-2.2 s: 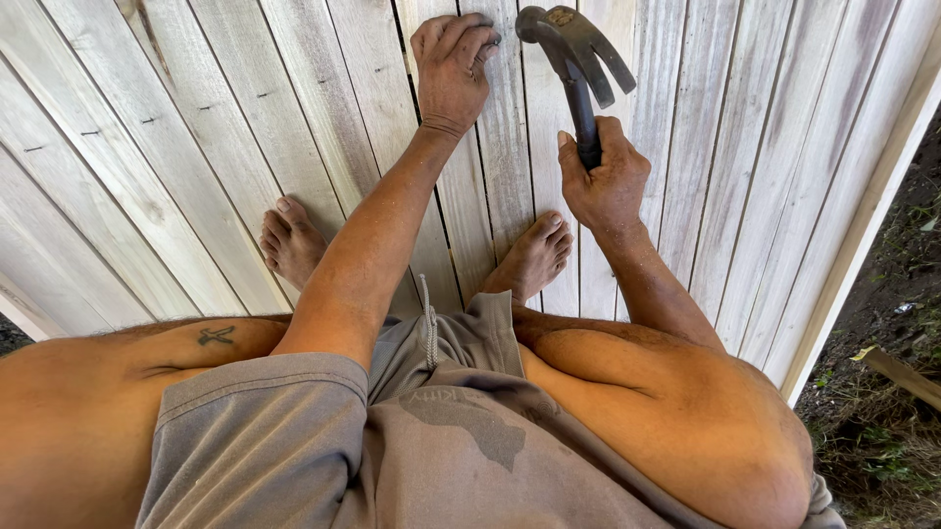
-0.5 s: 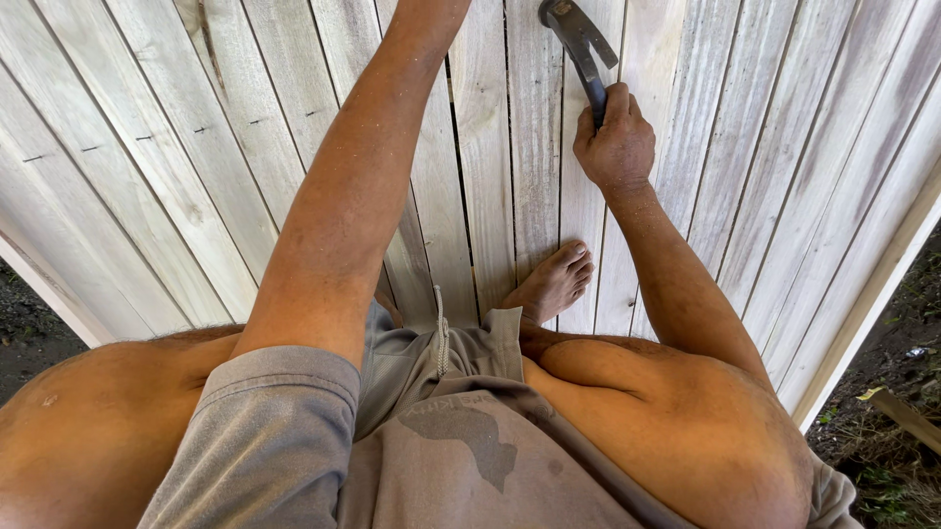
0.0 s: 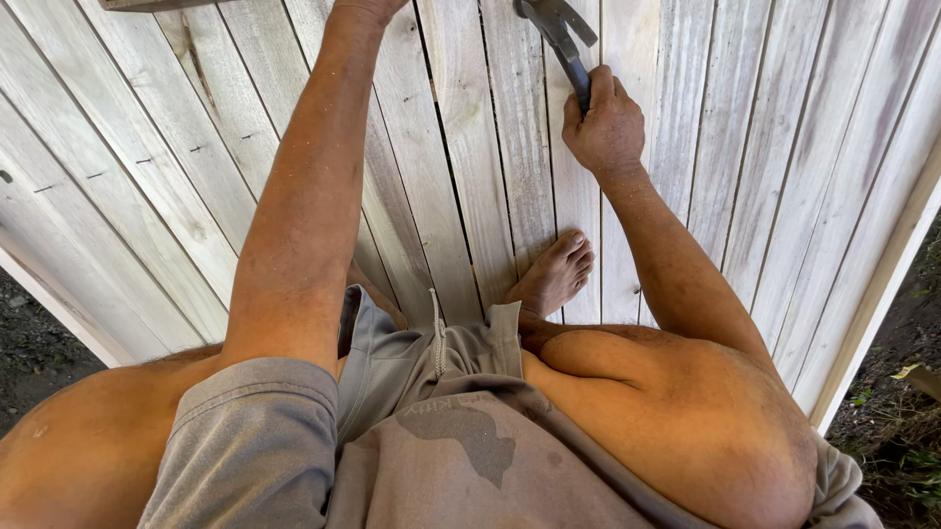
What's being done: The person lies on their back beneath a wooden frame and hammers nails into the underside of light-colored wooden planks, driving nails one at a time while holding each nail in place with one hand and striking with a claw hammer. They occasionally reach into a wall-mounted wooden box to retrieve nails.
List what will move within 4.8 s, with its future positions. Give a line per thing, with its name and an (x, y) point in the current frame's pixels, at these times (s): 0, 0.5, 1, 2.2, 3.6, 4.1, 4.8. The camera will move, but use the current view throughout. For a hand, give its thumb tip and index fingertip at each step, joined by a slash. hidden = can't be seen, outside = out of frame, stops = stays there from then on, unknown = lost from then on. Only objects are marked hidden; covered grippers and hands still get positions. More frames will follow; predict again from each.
claw hammer: (573, 68) (613, 89) (630, 109) (621, 103) (570, 40) (571, 48) (712, 114)
right hand: (576, 96)/(592, 91) (601, 128)/(624, 131) (613, 147)/(633, 150) (615, 139)/(634, 139) (573, 96)/(590, 86) (572, 98)/(589, 89) (663, 148)/(686, 148)

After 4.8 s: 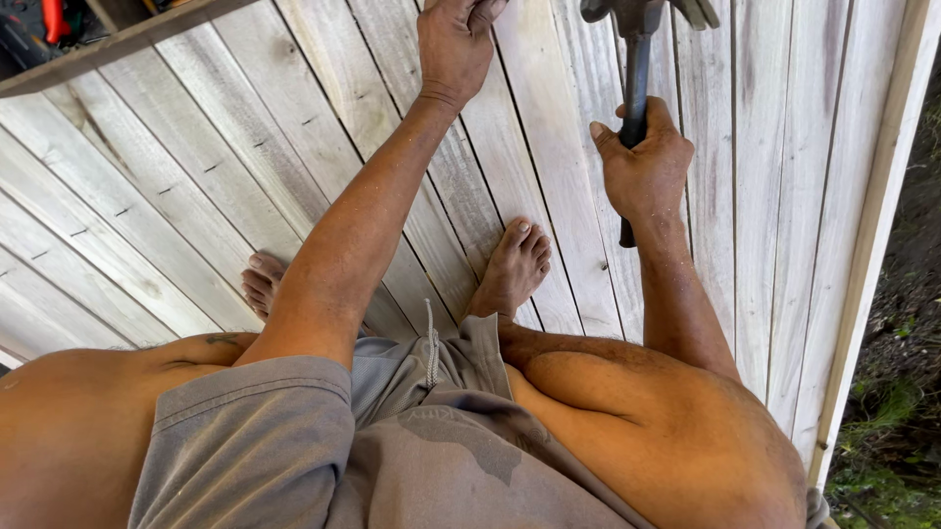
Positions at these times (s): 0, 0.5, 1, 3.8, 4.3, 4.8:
claw hammer: (637, 81) (609, 79) (587, 74) outside (521, 79) outside
wooden toolbox: (88, 29) (88, 29) (88, 29) hidden hidden outside
left hand: outside (521, 19)/(521, 14) (524, 17)/(525, 12) unknown
right hand: (595, 127)/(620, 122) (581, 127)/(610, 117) (572, 117)/(593, 109) (492, 14)/(508, 5) (549, 116)/(563, 93) (644, 16)/(684, 5)

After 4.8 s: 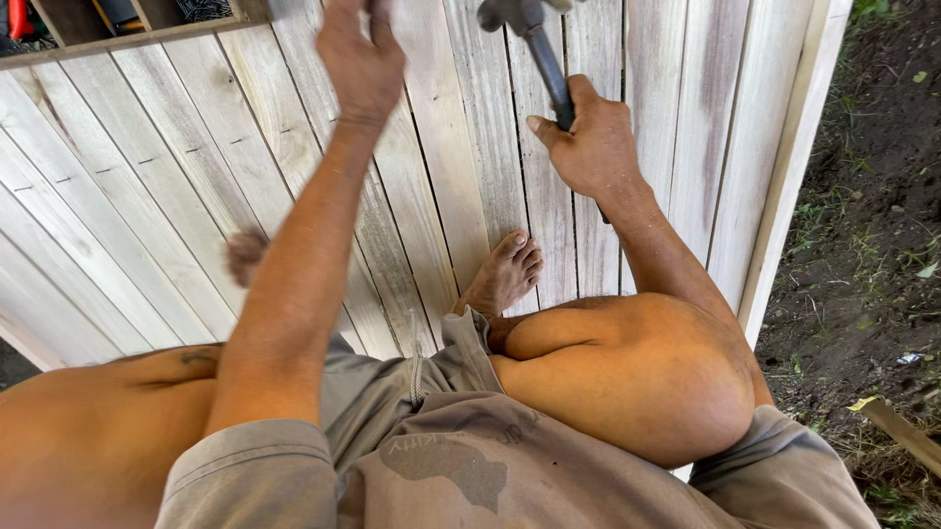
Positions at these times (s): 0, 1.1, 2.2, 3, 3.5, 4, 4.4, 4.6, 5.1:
claw hammer: (548, 68) (542, 144) (433, 93) (437, 90) (493, 96) (598, 138) (598, 146) stops
left hand: (382, 7)/outside (483, 87)/(485, 77) unknown
right hand: (533, 121)/(566, 120) (533, 176)/(556, 181) (442, 140)/(466, 125) (465, 134)/(477, 122) (491, 147)/(517, 143) (577, 175)/(598, 182) (573, 179)/(595, 193) (568, 176)/(588, 185) (571, 173)/(592, 176)

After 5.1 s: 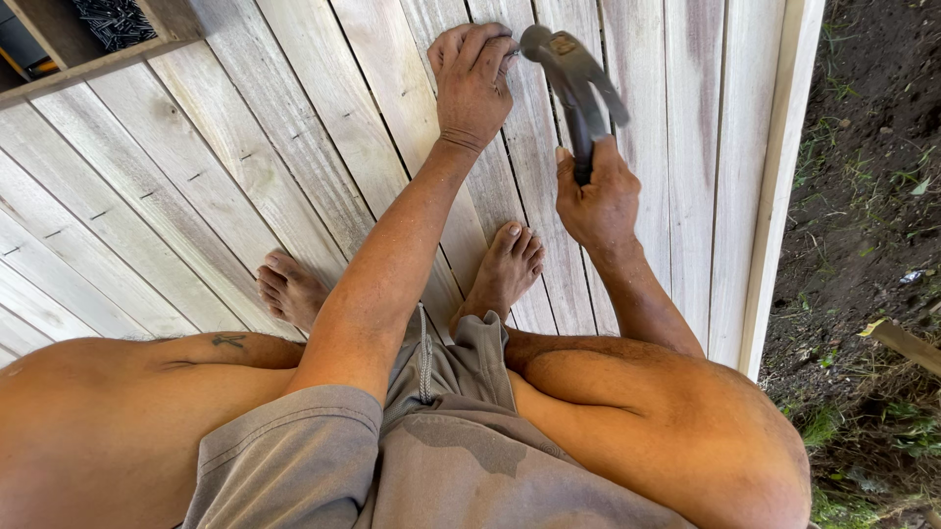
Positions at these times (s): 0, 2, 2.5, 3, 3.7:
claw hammer: (578, 115) (399, 76) (404, 86) (595, 103) (642, 119)
right hand: (561, 151)/(584, 150) (437, 124)/(446, 102) (435, 138)/(451, 119) (555, 149)/(584, 155) (601, 156)/(628, 168)

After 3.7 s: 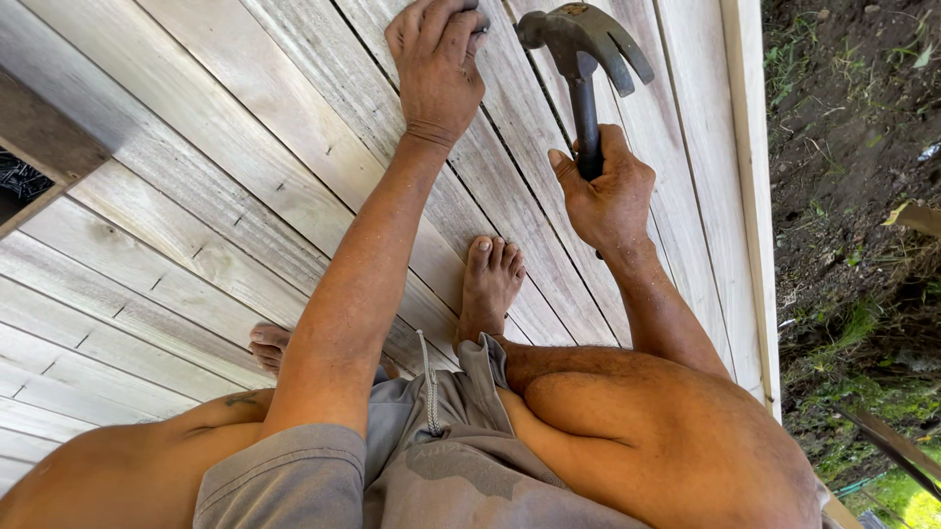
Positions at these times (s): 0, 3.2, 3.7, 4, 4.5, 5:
claw hammer: (584, 103) (234, 130) (270, 123) (378, 30) (654, 36) (660, 44)
wooden toolbox: (37, 147) hidden hidden hidden (100, 156) hidden
right hand: (551, 151)/(582, 156) (279, 143)/(277, 110) (323, 134)/(311, 106) (412, 101)/(436, 66) (617, 101)/(653, 91) (622, 103)/(659, 95)

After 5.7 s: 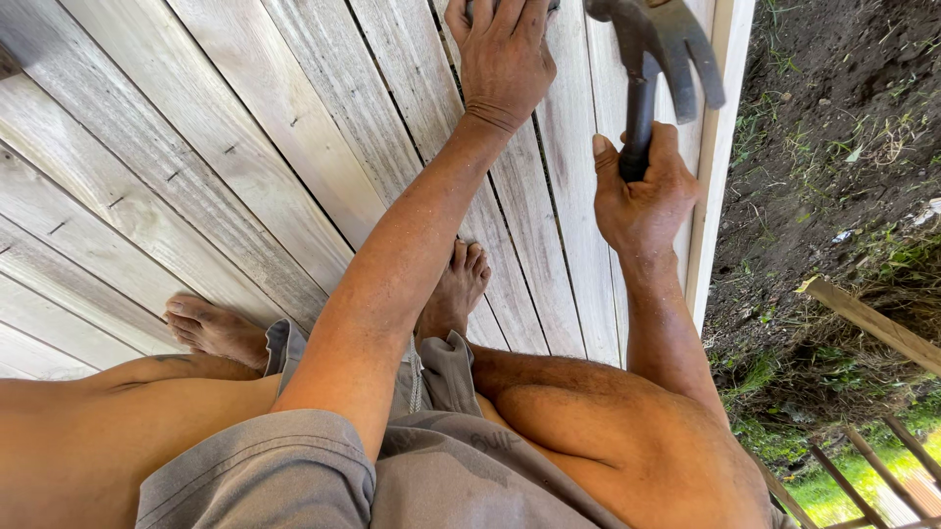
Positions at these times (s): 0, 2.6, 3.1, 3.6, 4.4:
claw hammer: (643, 100) (265, 63) (269, 51) (331, 62) (704, 102)
right hand: (596, 137)/(629, 145) (327, 111)/(326, 85) (329, 105)/(331, 78) (364, 128)/(389, 108) (641, 119)/(672, 138)

